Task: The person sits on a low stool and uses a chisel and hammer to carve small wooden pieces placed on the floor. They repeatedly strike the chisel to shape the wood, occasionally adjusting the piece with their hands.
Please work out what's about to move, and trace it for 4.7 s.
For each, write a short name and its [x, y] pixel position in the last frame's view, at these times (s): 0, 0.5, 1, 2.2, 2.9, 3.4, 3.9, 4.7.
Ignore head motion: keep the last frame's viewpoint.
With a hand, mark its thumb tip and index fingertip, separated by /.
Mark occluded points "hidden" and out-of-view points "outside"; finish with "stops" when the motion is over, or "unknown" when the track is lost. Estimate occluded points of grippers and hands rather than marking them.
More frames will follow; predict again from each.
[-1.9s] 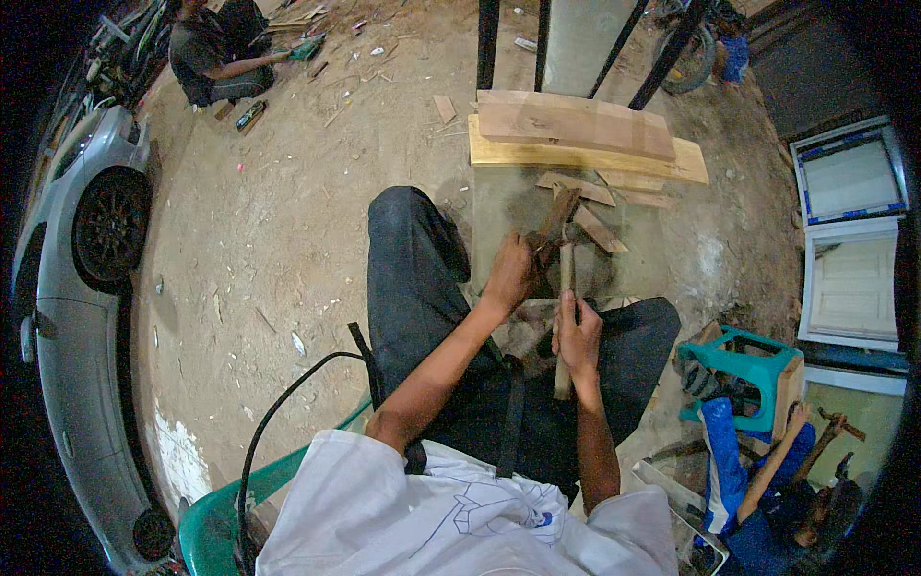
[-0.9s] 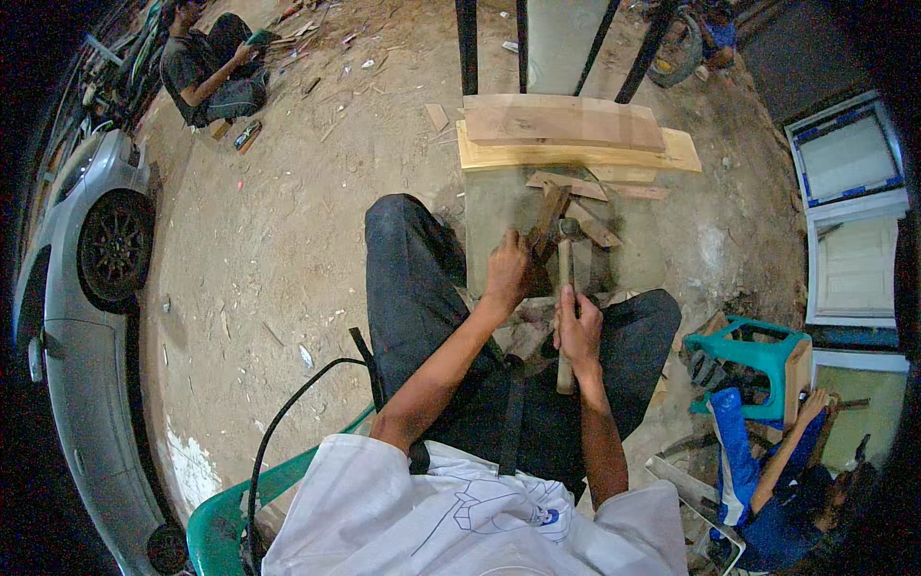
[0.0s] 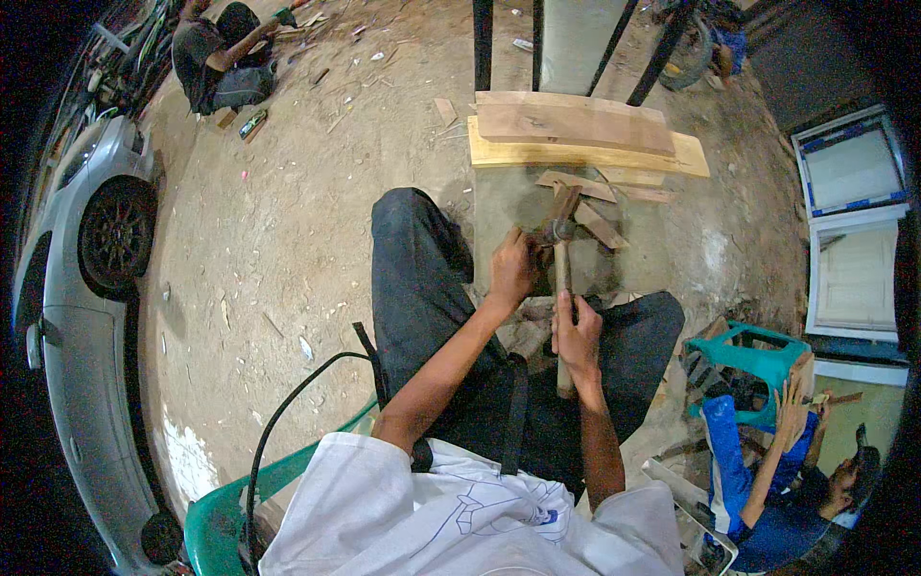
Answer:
wooden-handled hammer: [563, 291] [565, 290] [562, 289] [568, 288] [556, 291] [559, 291] [571, 291] [586, 282]
small thin nail-like metal chisel: [541, 246] [538, 247] hidden hidden [535, 246] [536, 247] [532, 249] [562, 270]
left hand: [540, 252]/[533, 244] [538, 254]/[534, 243] [537, 257]/[535, 241] [521, 255]/[526, 240] [528, 257]/[529, 233] [530, 251]/[526, 242] [531, 249]/[527, 235] [556, 266]/[555, 260]
right hand: [560, 292]/[555, 312] [563, 292]/[555, 312] [558, 293]/[557, 311] [567, 289]/[562, 308] [553, 293]/[550, 314] [558, 291]/[553, 311] [569, 291]/[559, 311] [565, 282]/[570, 291]

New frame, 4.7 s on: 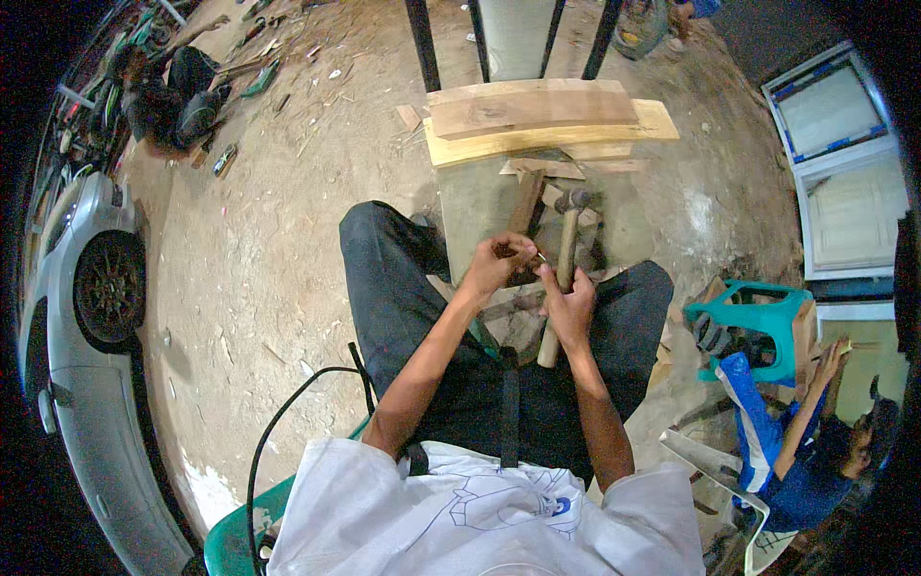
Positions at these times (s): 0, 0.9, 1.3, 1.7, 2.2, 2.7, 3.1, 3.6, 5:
wooden-handled hammer: [566, 265] [573, 265] [565, 243] [543, 244] [554, 267] [548, 290] [547, 289] [542, 292] [564, 285]
small thin nail-like metal chisel: [540, 256] [534, 268] [527, 253] [513, 259] [510, 251] [517, 246] [518, 247] [519, 247] hidden
left hand: [533, 253]/[531, 248] [528, 261]/[532, 257] [512, 258]/[509, 252] [507, 259]/[503, 253] [502, 264]/[501, 245] [510, 252]/[506, 242] [512, 252]/[510, 243] [513, 253]/[510, 247] [509, 251]/[505, 235]
right hand: [544, 268]/[552, 276] [542, 272]/[557, 274] [539, 256]/[555, 253] [525, 262]/[539, 256] [548, 268]/[545, 285] [550, 287]/[539, 310] [548, 291]/[539, 312] [544, 292]/[538, 315] [575, 278]/[551, 299]

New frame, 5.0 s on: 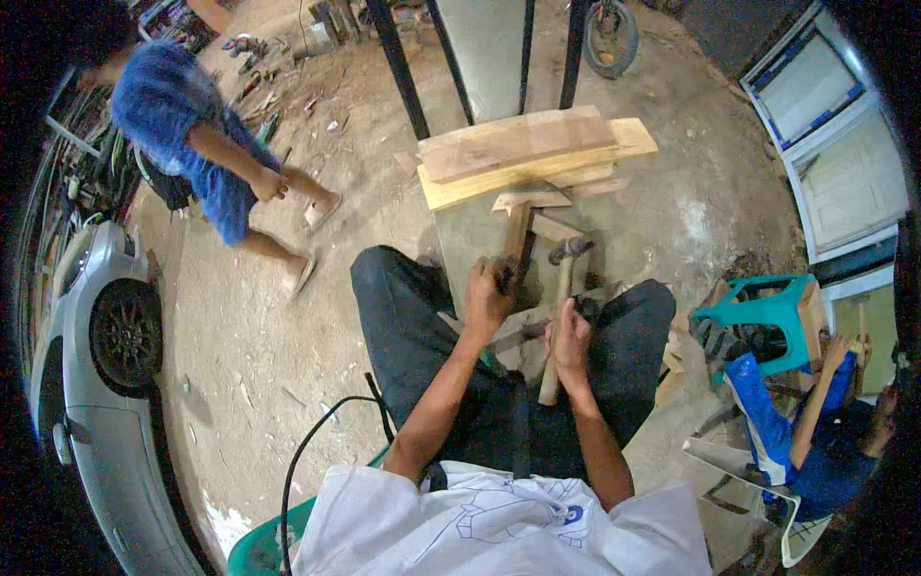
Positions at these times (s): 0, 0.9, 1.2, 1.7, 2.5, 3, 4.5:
wooden-handled hammer: [561, 307] [556, 307] [561, 305] [570, 310] [534, 281] [540, 289] [554, 308]
small thin nail-like metal chisel: hidden [532, 301] [536, 307] [540, 317] hidden hidden [502, 290]
left hand: [507, 282]/[502, 267] [529, 300]/[530, 288] [539, 311]/[537, 302] [540, 323]/[542, 320] [523, 304]/[529, 303] [513, 307]/[515, 305] [505, 285]/[507, 286]
right hand: [570, 299]/[550, 322] [542, 304]/[539, 316] [542, 306]/[543, 312] [555, 309]/[560, 311] [518, 287]/[536, 288] [522, 295]/[531, 296] [534, 309]/[536, 318]

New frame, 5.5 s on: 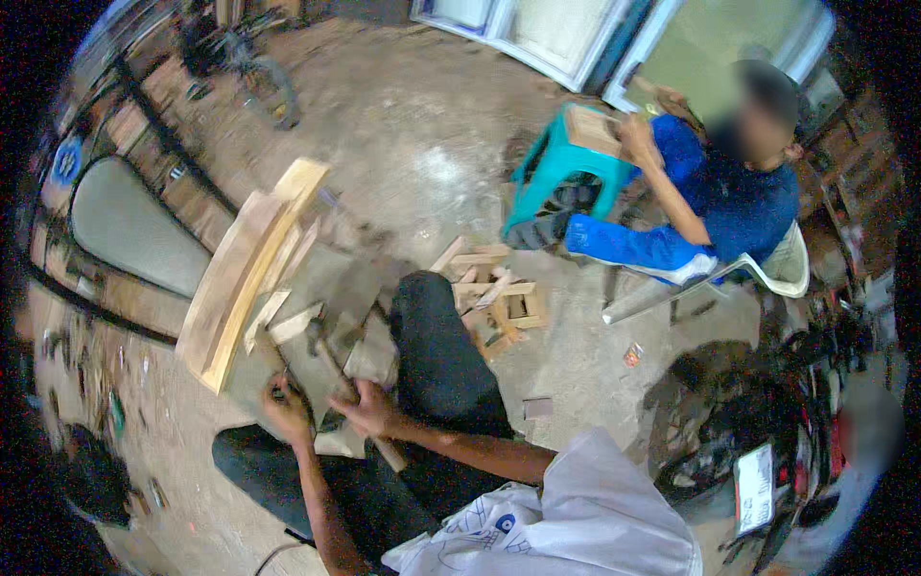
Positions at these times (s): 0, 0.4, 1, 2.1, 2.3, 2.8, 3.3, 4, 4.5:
wooden-handled hammer: [347, 386] [358, 378] [340, 380] [330, 379] [330, 376] [324, 398] stops
left hand: [285, 378]/[281, 378] [299, 381]/[293, 374] [306, 388]/[291, 377] [302, 371]/[298, 378] [300, 371]/[298, 372] [297, 394]/[284, 381] [299, 392]/[289, 385] [288, 388]/[282, 387] [290, 388]/[284, 385]
right hand: [328, 394]/[344, 393] [351, 378]/[363, 398] [334, 384]/[353, 398] [327, 387]/[351, 392] [327, 385]/[348, 394] [311, 406]/[331, 410] [314, 402]/[329, 396] stops

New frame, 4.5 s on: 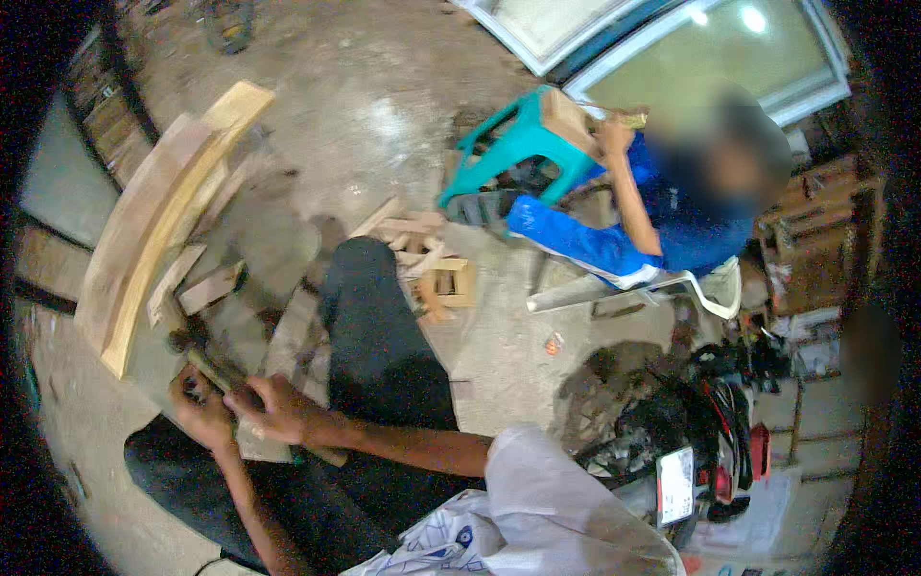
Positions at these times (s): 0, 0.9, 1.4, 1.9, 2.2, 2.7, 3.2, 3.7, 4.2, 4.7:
wooden-handled hammer: [242, 392] [256, 366] [252, 369] [247, 363] [256, 362] [271, 378] [255, 365] [246, 368] stops
left hand: [199, 371]/[192, 367] [225, 370]/[203, 352] [228, 362]/[211, 348] [221, 361]/[206, 353] [219, 361]/[204, 352] [223, 369]/[206, 357] [218, 362]/[199, 348] stops
right hand: [231, 394]/[242, 392] [251, 370]/[271, 390] [247, 373]/[270, 390] [241, 369]/[265, 384] [251, 364]/[273, 382] [259, 376]/[282, 392] [250, 368]/[271, 387] [240, 375]/[266, 387] [242, 373]/[267, 382] [240, 380]/[266, 381]

